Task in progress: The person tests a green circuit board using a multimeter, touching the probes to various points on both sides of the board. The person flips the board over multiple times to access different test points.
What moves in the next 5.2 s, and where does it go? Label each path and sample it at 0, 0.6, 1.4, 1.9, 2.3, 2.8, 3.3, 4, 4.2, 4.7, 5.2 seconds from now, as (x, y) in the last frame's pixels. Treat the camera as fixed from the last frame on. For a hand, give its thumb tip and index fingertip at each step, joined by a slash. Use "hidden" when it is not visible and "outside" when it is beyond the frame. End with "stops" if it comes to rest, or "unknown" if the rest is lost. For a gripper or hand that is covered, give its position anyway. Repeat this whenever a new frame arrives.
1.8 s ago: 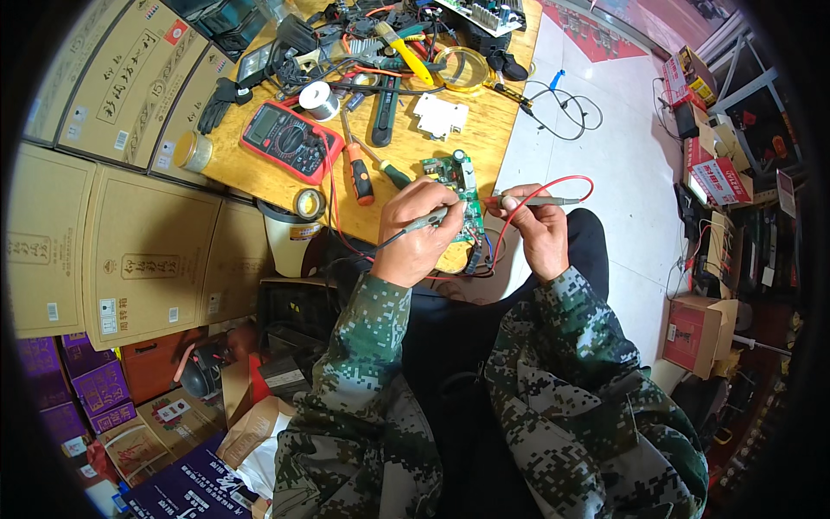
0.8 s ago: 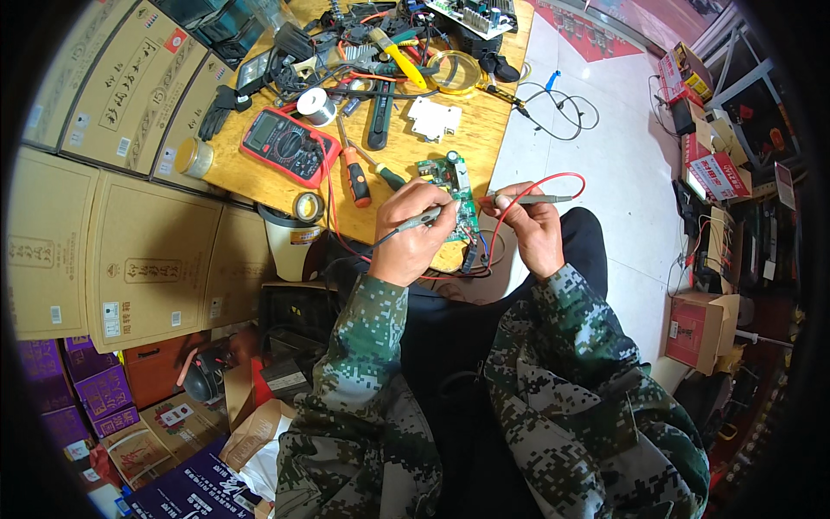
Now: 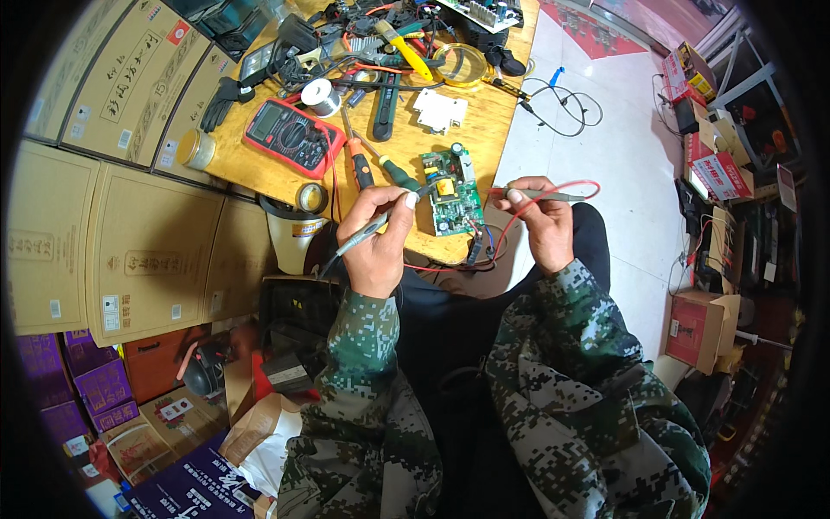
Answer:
gray multimeter probe with black lead: (371, 227) (380, 239) (387, 241) (388, 239) stops
gray multimeter probe with red lead: (538, 195) (549, 210) stops
left hand: (410, 199)/(404, 196) (412, 220)/(407, 210) (413, 229)/(409, 215) (415, 231)/(409, 216) (411, 228)/(407, 214) stops
right hand: (512, 194)/(509, 187) (524, 208)/(524, 207) (519, 209)/(518, 207) (518, 210)/(518, 210) (520, 212)/(521, 212) (520, 209)/(521, 211) (522, 211)/(522, 211) (518, 207)/(519, 209) stops

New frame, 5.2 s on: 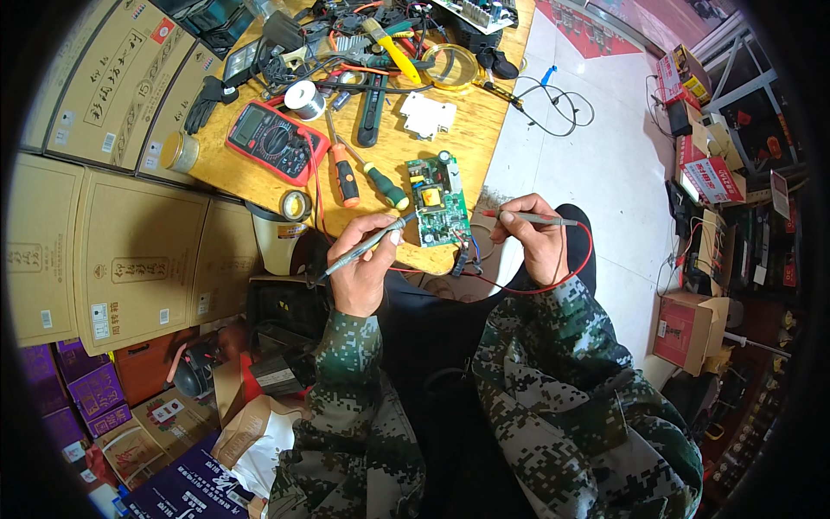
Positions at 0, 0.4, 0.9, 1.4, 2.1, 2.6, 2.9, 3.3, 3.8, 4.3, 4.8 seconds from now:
green circuit board: (438, 200) (438, 200) (438, 200) (438, 200) (448, 201) (456, 203) (460, 201) (449, 203) (474, 190) (501, 177) (503, 174)
gray multimeter probe with black lead: (367, 244) (366, 242) (365, 241) (353, 213) (353, 215) (353, 212) (354, 212) (349, 214) stops
gray multimeter probe with red lead: (532, 217) (533, 218) (534, 216) (543, 209) (511, 197) (520, 201) (524, 201) (515, 199) (523, 183) (526, 181) (529, 180)
left hand: (393, 233)/(390, 220) (391, 230)/(389, 218) (388, 224)/(387, 214) (376, 186)/(374, 182) (377, 189)/(376, 184) stops
right hand: (504, 212)/(503, 212) (507, 212)/(504, 213) (510, 211)/(502, 205) (521, 199)/(514, 184) (472, 203)/(482, 167) (479, 204)/(494, 171) (483, 202)/(499, 169) (475, 200)/(488, 168) (491, 186)/(495, 159) (526, 178)/(508, 160) (524, 179)/(509, 157)

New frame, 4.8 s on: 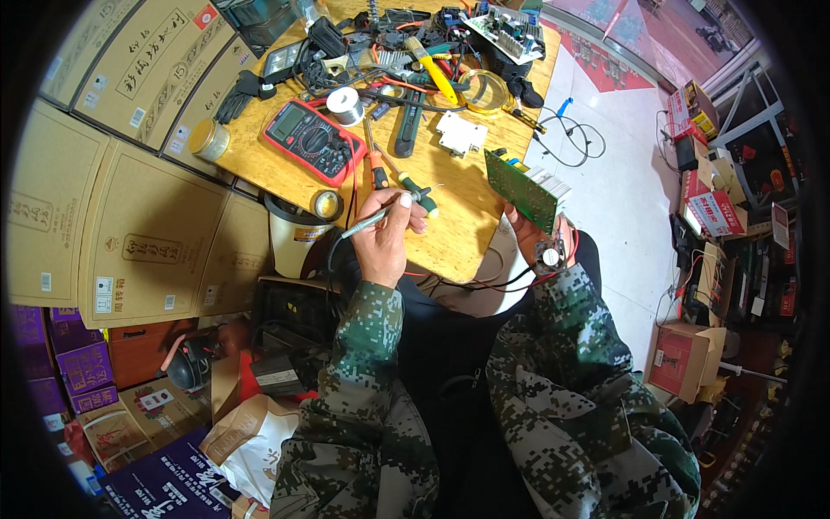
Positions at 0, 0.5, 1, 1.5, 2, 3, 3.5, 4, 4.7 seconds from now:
green circuit board: (523, 193) (505, 196) (477, 207) (463, 226) (462, 202) stops
gray multimeter probe with black lead: (376, 217) (373, 218) (391, 267) (413, 264) (406, 230) (380, 223) (431, 207) stops
gray multimeter probe with red lead: (547, 199) (550, 197) (540, 207) (529, 215) (550, 210) (551, 248) (537, 245) (534, 245) (529, 249)
right hand: (541, 200)/(528, 179) (519, 192)/(528, 174) (497, 209)/(517, 181) (487, 227)/(503, 192) (511, 213)/(525, 180) (535, 231)/(518, 216) (520, 233)/(511, 217) (517, 232)/(507, 218) (509, 235)/(502, 220)

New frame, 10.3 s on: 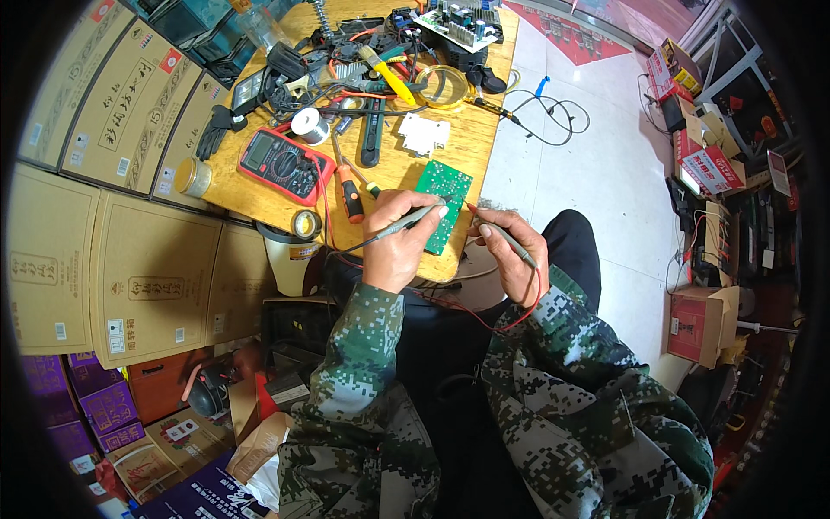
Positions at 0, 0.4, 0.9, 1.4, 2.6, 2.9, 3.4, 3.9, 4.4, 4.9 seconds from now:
green circuit board: (438, 206) (438, 206) (438, 206) (438, 206) (441, 199) (441, 203) (429, 208) (429, 214) (439, 218) (422, 200)
gray multimeter probe with black lead: (405, 221) (402, 220) (404, 220) (405, 220) (378, 248) (388, 258) (357, 271) (358, 240) (372, 246) (410, 278)
gray multimeter probe with red lead: (507, 237) (510, 238) (507, 239) (506, 238) (509, 226) (487, 231) (460, 253) (489, 228) (492, 208) (454, 189)
left hand: (438, 211)/(431, 203) (436, 211)/(429, 203) (439, 212)/(432, 203) (441, 212)/(433, 204) (406, 237)/(407, 230) (387, 250)/(392, 252) (362, 257)/(370, 249) (369, 220)/(379, 211) (395, 227)/(406, 218) (431, 269)/(439, 264)
right hand: (485, 230)/(476, 213) (487, 231)/(478, 213) (484, 231)/(476, 214) (481, 231)/(475, 212) (478, 227)/(482, 193) (449, 241)/(460, 196) (433, 252)/(431, 219) (460, 230)/(464, 196) (461, 218)/(472, 176) (447, 188)/(419, 163)

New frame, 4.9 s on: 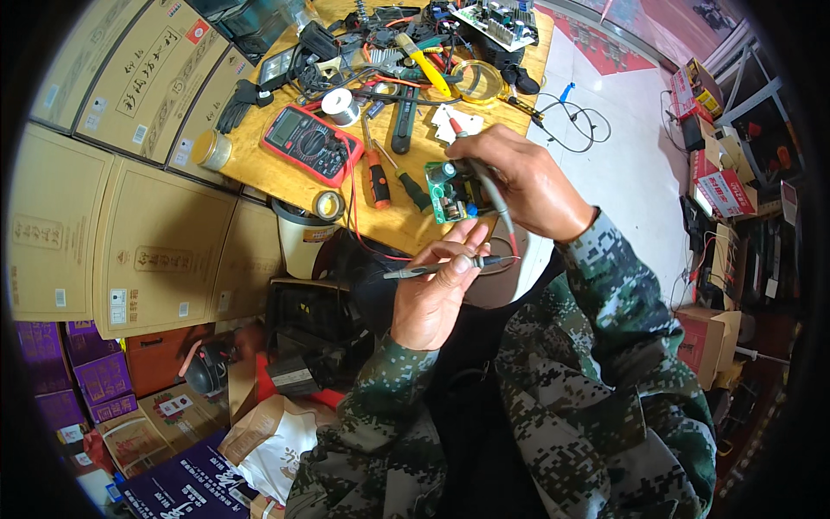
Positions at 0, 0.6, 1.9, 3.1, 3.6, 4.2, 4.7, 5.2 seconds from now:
green circuit board: (454, 191) (464, 223) (486, 212) stops
gray multimeter probe with black lead: (437, 267) (395, 282) (418, 233) (417, 234) (420, 231) (431, 239) (430, 242) (437, 252)
gray multimeter probe with red lead: (488, 183) (477, 209) (533, 254) stops
left hand: (459, 260)/(466, 256) (423, 267)/(426, 261) (457, 222)/(443, 235) (459, 223)/(445, 236) (458, 222)/(446, 233) (465, 228)/(451, 235) stops
right hand: (480, 182)/(457, 153) (480, 196)/(461, 182) (507, 252)/(496, 241) stops

